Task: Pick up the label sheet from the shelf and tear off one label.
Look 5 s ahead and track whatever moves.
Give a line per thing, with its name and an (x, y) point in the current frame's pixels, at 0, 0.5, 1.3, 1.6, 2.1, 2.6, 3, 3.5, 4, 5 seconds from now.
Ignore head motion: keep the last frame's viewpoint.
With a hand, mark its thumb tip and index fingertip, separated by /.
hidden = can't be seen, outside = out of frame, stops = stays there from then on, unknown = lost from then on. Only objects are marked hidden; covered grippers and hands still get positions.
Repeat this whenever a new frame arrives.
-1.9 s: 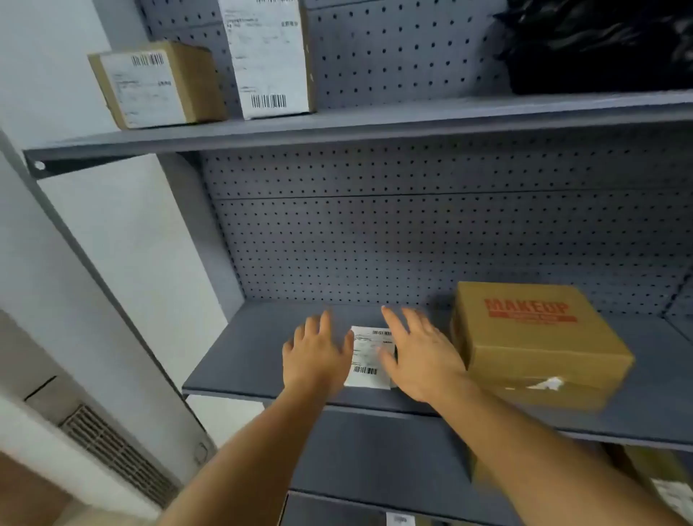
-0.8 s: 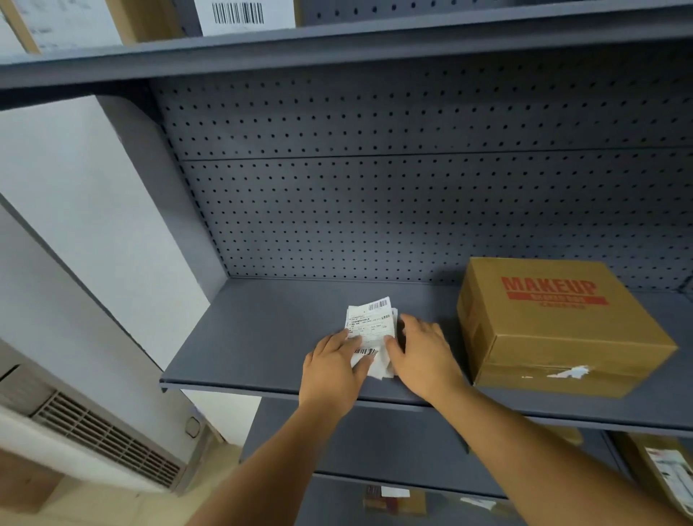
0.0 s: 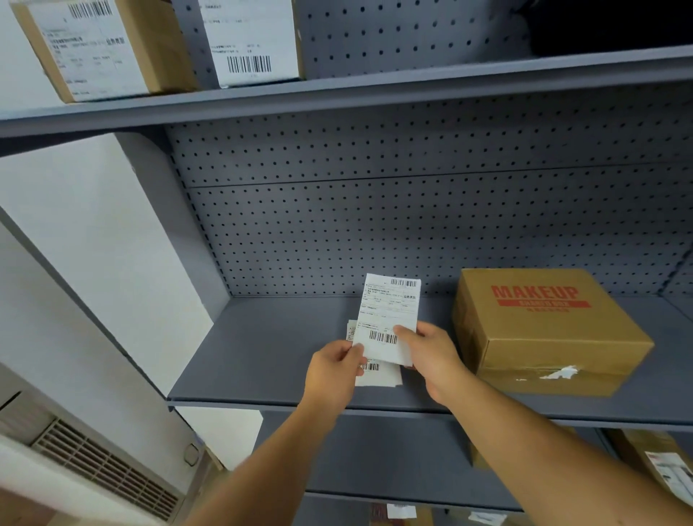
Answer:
white printed shipping label: (388, 319) (388, 310) (388, 312) (384, 324) (381, 363) (380, 343) (384, 314) (420, 278) (432, 255) (425, 273)
white label backing paper: hidden hidden hidden hidden hidden (360, 336) (352, 311) (379, 320) (367, 330) (362, 341)
left hand: (354, 346)/(363, 357) (361, 355)/(361, 351) (360, 352)/(364, 354) (362, 347)/(367, 350) (363, 348)/(372, 356) (358, 343)/(367, 347) (352, 343)/(360, 345) (339, 353)/(348, 359) (323, 370)/(316, 373) (350, 339)/(328, 332)
right hand: (397, 329)/(391, 322) (392, 328)/(389, 320) (392, 331)/(388, 323) (390, 336)/(391, 329) (370, 345)/(366, 347) (389, 322)/(380, 329) (414, 286)/(408, 297) (453, 238)/(443, 250) (472, 210)/(475, 228) (454, 236)/(442, 245)

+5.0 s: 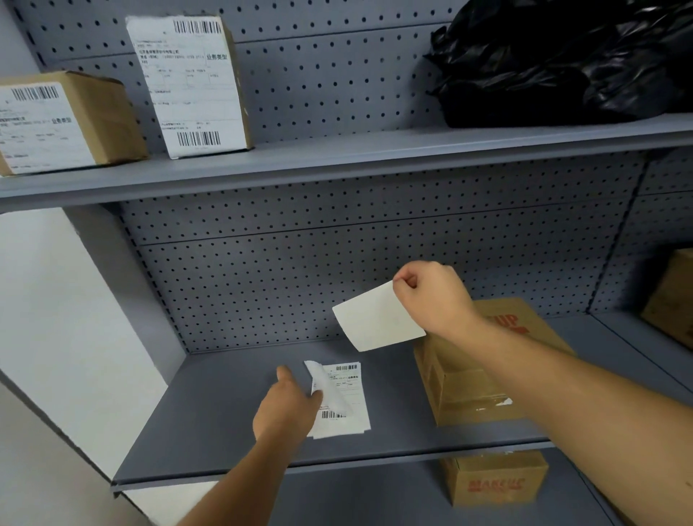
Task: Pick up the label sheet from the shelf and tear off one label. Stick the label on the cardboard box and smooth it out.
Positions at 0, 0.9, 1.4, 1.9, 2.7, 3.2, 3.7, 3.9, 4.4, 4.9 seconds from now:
white printed shipping label: (379, 317) (421, 303) (467, 298) (493, 303) (495, 314) (492, 322) (493, 328) (495, 329) (494, 329) (487, 336)
white label backing paper: (327, 388) (348, 370) (361, 359) stops
left hand: (315, 388)/(292, 383) (402, 309)/(412, 302) (443, 296)/(450, 291) (468, 299)/(478, 296) (438, 323)/(455, 315) (442, 325)/(452, 318) (452, 324)/(455, 319) (462, 327)/(460, 323) (461, 327)/(462, 320) (463, 314)/(469, 295)
right hand: (403, 279)/(393, 288) (421, 338)/(418, 339) (494, 292)/(487, 302) (512, 298)/(511, 305) (519, 311)/(521, 316) (517, 316)/(517, 321) (515, 319)/(516, 327) (512, 321)/(514, 328) (512, 318)/(517, 323) (488, 310)/(475, 300)

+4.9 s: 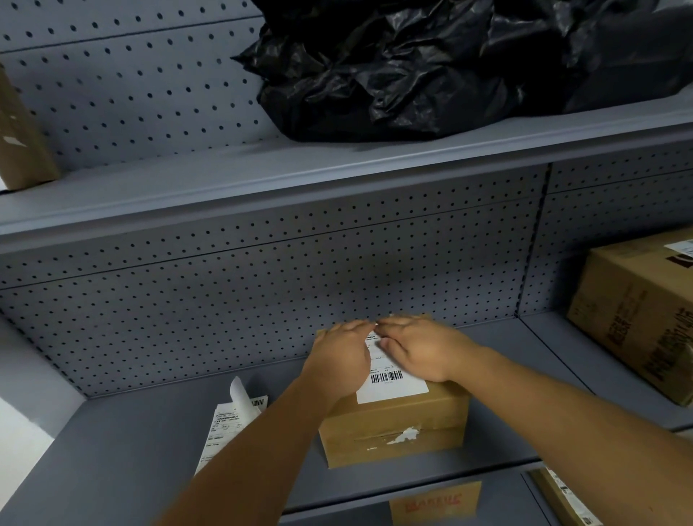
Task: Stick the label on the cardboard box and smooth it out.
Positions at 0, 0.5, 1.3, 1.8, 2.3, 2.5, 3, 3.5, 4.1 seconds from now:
left hand: (360, 342)/(372, 317) (353, 341)/(346, 332) (350, 355)/(356, 344) (373, 368)/(375, 354) (382, 375)/(384, 359) (385, 378)/(387, 362) (373, 383)/(376, 366) (347, 390)/(359, 377) (272, 395)/(271, 375)
right hand: (382, 338)/(377, 323) (404, 332)/(403, 326) (411, 353)/(401, 337) (398, 371)/(384, 356) (403, 375)/(392, 362) (399, 380)/(392, 366) (411, 379)/(396, 375) (434, 382)/(426, 383) (354, 385)/(347, 374)

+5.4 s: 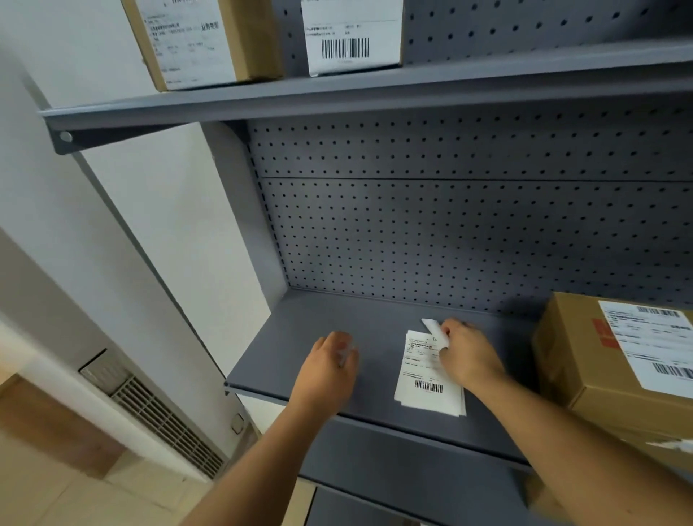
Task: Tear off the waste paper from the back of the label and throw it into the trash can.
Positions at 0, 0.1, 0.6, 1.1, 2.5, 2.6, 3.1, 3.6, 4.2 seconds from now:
white label backing paper: (436, 333) (441, 329) (425, 352) (394, 352) outside outside outside outside outside
left hand: (354, 348)/(351, 339) (361, 348)/(359, 339) (420, 354)/(416, 327) (387, 351)/(394, 348) outside outside outside outside outside
right hand: (445, 351)/(445, 336) (453, 346)/(447, 333) (411, 348)/(413, 337) (401, 357)/(398, 349) outside outside outside outside outside

